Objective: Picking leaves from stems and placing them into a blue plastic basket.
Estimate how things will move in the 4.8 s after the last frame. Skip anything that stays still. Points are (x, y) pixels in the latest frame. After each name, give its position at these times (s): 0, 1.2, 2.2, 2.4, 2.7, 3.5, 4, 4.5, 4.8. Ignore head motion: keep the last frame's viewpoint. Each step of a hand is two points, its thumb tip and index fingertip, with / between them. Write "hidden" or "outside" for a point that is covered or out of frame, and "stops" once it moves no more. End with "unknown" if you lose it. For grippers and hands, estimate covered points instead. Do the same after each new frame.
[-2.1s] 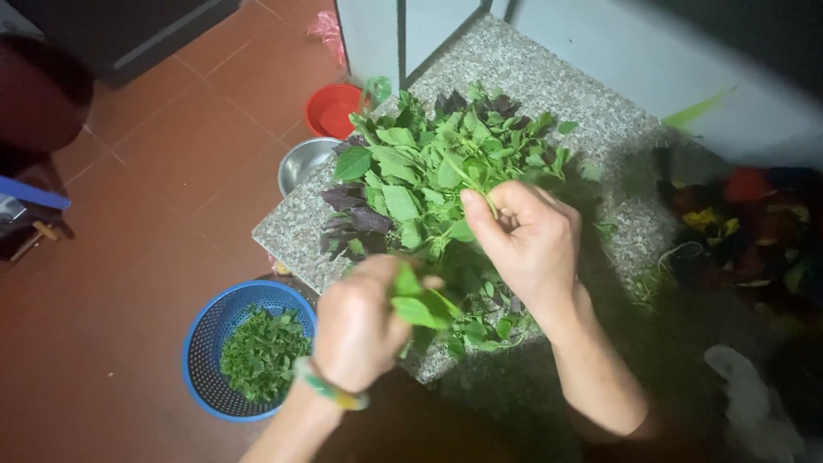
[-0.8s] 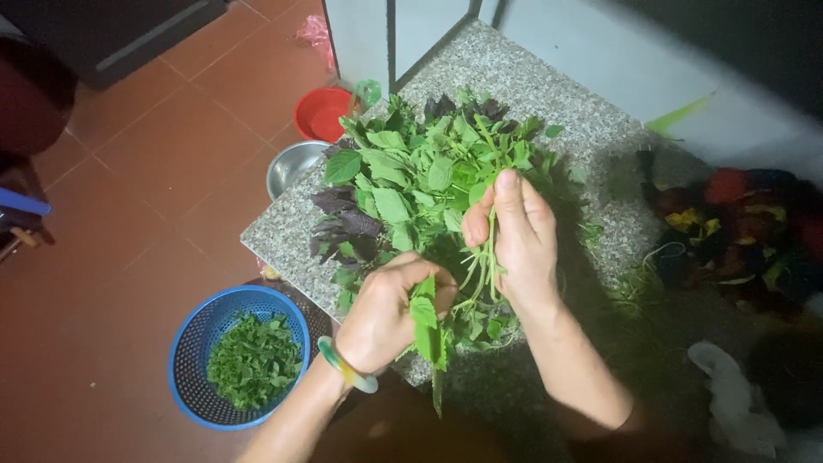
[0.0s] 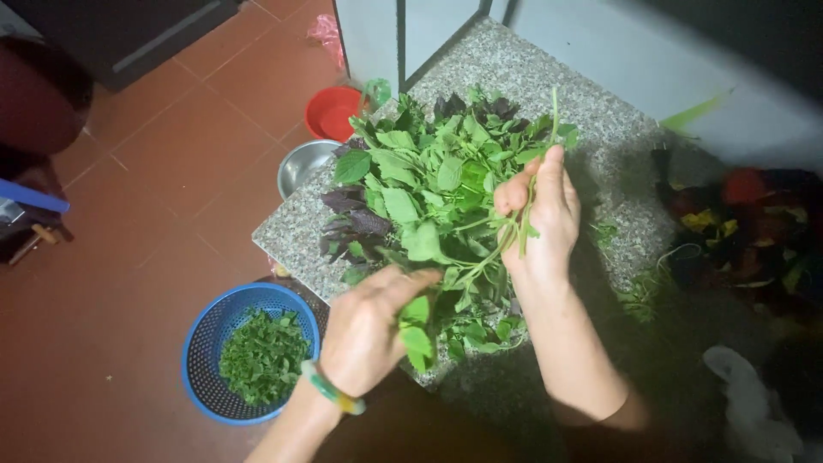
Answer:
handful of picked green leaves: (415, 332) (393, 314) (292, 306) (376, 350) (427, 382) (454, 393) (353, 337) (371, 373) (422, 366)
long leafy green stem: (495, 255) (472, 231) (633, 269) hidden hidden hidden hidden hidden hidden
small green sprig: hidden hidden hidden (509, 325) (520, 332) (496, 314) (575, 326) hidden hidden
left hand: (391, 303)/(439, 274) (402, 268)/(407, 278) (298, 263)/(306, 256) (388, 305)/(377, 306) (448, 351)/(452, 335) (487, 344)/(496, 339) (362, 310)/(373, 298) (386, 337)/(382, 324) (431, 332)/(433, 323)
right hand: (558, 156)/(531, 171) (537, 180)/(504, 189) (633, 267)/(654, 254) (567, 301)/(562, 289) (538, 304)/(533, 308) (500, 281)/(496, 288) (579, 325)/(583, 318) (465, 330)/(460, 323) (478, 323)/(474, 323)

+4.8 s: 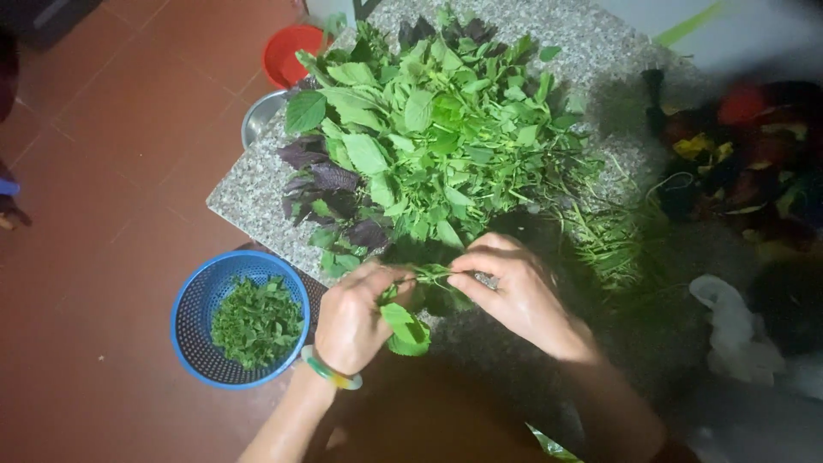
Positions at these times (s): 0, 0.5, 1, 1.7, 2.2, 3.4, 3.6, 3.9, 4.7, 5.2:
handful of picked green leaves: (404, 325) (422, 315) (338, 308) (418, 327) (416, 328) (263, 271) (264, 260) hidden hidden hidden
small green sprig: (431, 275) (444, 264) hidden hidden hidden hidden hidden hidden hidden hidden
small green sprig: hidden hidden (436, 288) (437, 299) (432, 314) hidden hidden hidden hidden hidden
small green sprig: hidden hidden hidden hidden hidden hidden hidden (454, 279) (345, 282) (332, 302)
left hand: (411, 290)/(412, 280) (424, 275)/(433, 268) (346, 289)/(341, 254) (392, 309)/(421, 286) (381, 322)/(411, 295) (235, 269)/(253, 280) (220, 263)/(228, 285) (216, 276)/(220, 279) (240, 260)/(261, 260) (298, 308)/(295, 295)
right hand: (460, 276)/(455, 276) (456, 266)/(453, 264) (487, 293)/(487, 284) (458, 306)/(453, 300) (450, 318)/(447, 314) unknown

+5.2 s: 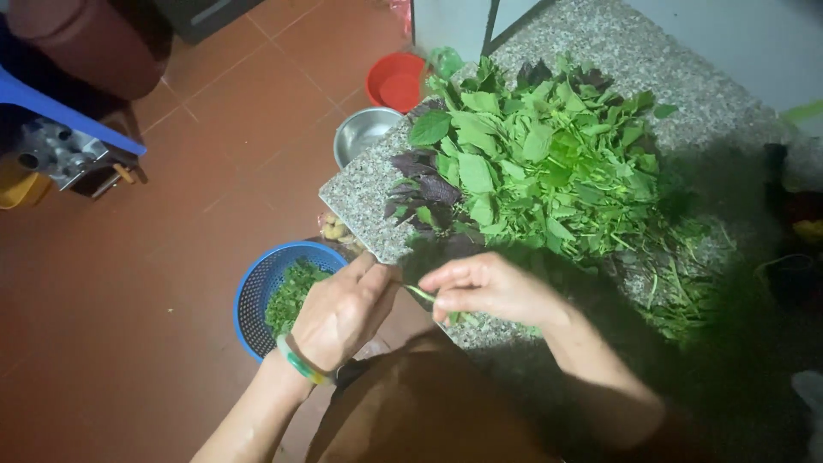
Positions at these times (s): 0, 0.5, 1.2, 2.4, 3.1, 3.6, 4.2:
small green sprig: (419, 293) (431, 278) (509, 312) hidden hidden hidden hidden
large branching herb stem: hidden hidden hidden (561, 197) (545, 210) (511, 282) (516, 278)
handful of picked green leaves: hidden hidden (481, 359) (441, 355) (421, 245) hidden hidden
left hand: (396, 288)/(394, 276) (427, 294)/(430, 269) (494, 326)/(485, 344) (445, 318)/(429, 339) (460, 247)/(465, 243) (472, 190)/(468, 220) (486, 233)/(488, 254)
right hand: (439, 304)/(421, 295) (435, 290)/(429, 284) (539, 303)/(524, 300) (627, 231)/(620, 217) (623, 195)/(610, 194) (562, 228)/(550, 238) (516, 215)/(518, 232)

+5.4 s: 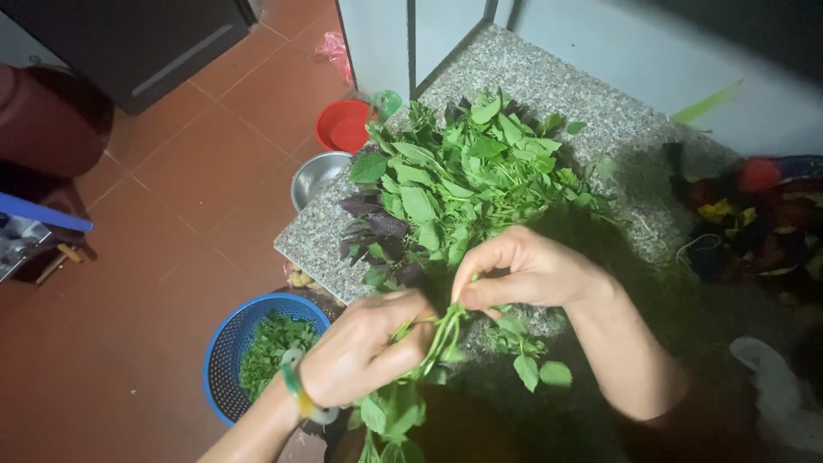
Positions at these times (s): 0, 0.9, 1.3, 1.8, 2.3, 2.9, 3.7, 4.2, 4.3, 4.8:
large branching herb stem: (444, 337) (462, 312) (452, 292) (438, 214) (432, 208) (455, 234) (460, 301) (472, 279) (472, 279) (460, 266)
handful of picked green leaves: hidden (356, 301) (397, 304) (410, 328) (400, 306) (393, 288) (395, 338) (354, 292) (319, 297) (378, 332)
left hand: (425, 329)/(424, 349) (360, 292)/(379, 291) (417, 287)/(427, 284) (431, 309)/(438, 301) (407, 269)/(406, 266) (411, 256)/(410, 240) (441, 305)/(456, 310) (349, 245)/(360, 249) (330, 243)/(327, 254) (387, 307)/(402, 317)
right hand: (464, 305)/(457, 310) (496, 260)/(496, 276) (473, 252)/(474, 272) (495, 178)/(486, 191) (492, 182)/(481, 192) (500, 207)/(487, 218) (503, 241)/(487, 246) (536, 219)/(528, 230) (545, 215)/(539, 228) (535, 220)/(527, 229)

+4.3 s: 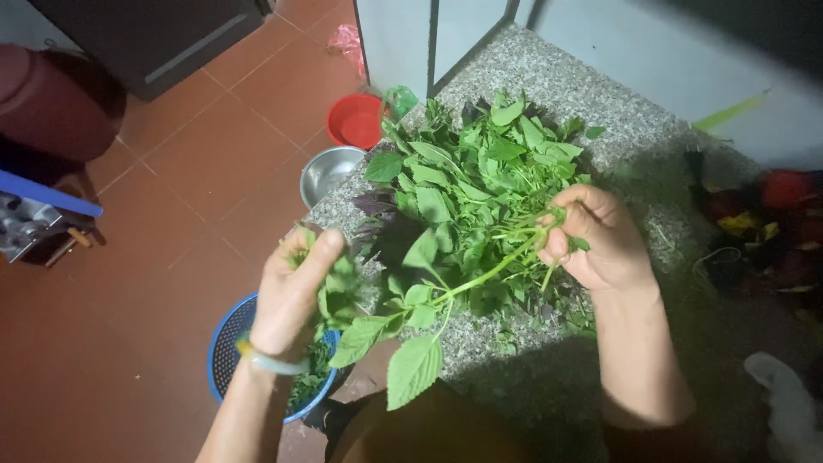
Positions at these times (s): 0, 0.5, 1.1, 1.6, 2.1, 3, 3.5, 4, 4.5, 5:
large branching herb stem: (486, 275) (476, 261) (486, 295) (551, 339) hidden hidden hidden hidden hidden hidden
handful of picked green leaves: (332, 286) (390, 323) (395, 310) (447, 350) (423, 366) (442, 286) (445, 292) (394, 327) (448, 352) (457, 355)
forked green herb stem: hidden hidden hidden hidden (521, 227) (491, 258) (487, 263) (515, 251) (517, 272) (521, 287)
left hand: (346, 232)/(341, 243) (400, 299)/(414, 310) (415, 297)/(415, 287) (443, 304)/(453, 313) (436, 315)/(441, 328) (457, 269)/(455, 240) (463, 261)/(464, 259) (412, 287)/(424, 280) (477, 312)/(480, 303) (479, 325)/(484, 315)
right hand: (564, 213)/(557, 227) (553, 218)/(545, 227) (542, 277)/(532, 275) (602, 337)/(588, 341) (544, 237)/(538, 223) (513, 266)/(506, 260) (502, 267)/(498, 263) (561, 229)/(552, 234) (566, 258)/(561, 250) (564, 280)/(560, 270)

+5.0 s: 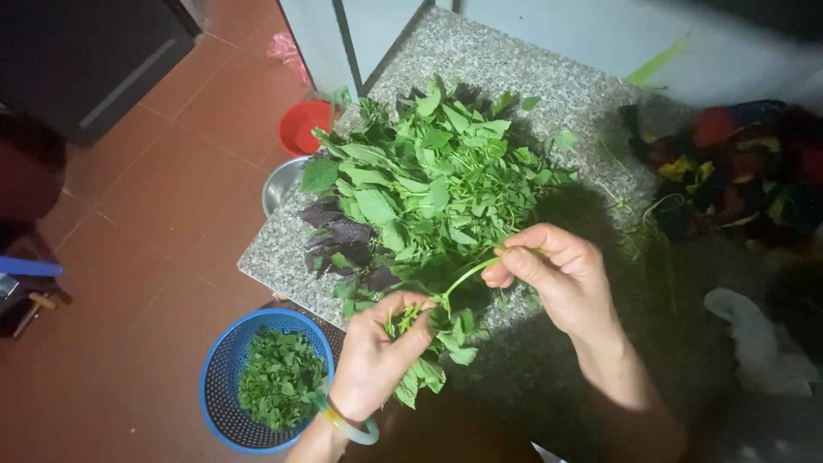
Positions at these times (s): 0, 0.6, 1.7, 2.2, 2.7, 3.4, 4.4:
handful of picked green leaves: (418, 354) (397, 352) (387, 361) (385, 341) (400, 364) (408, 361) (386, 346)
forked green herb stem: (468, 274) (468, 291) hidden hidden hidden hidden hidden
thin green sprig: hidden hidden (447, 272) (456, 290) hidden hidden hidden
thin green sprig: hidden hidden hidden hidden (478, 282) (446, 315) (562, 275)
left hand: (434, 319)/(439, 308) (398, 320)/(405, 300) (398, 329)/(402, 314) (373, 304)/(384, 301) (401, 328)/(413, 323) (410, 318)/(417, 314) (388, 309)/(394, 313)
right hand: (506, 259)/(501, 250) (489, 287)/(483, 286) (481, 266)/(477, 263) (481, 293)/(478, 297) (529, 304)/(534, 302) (482, 314)/(480, 303) (570, 276)/(574, 262)

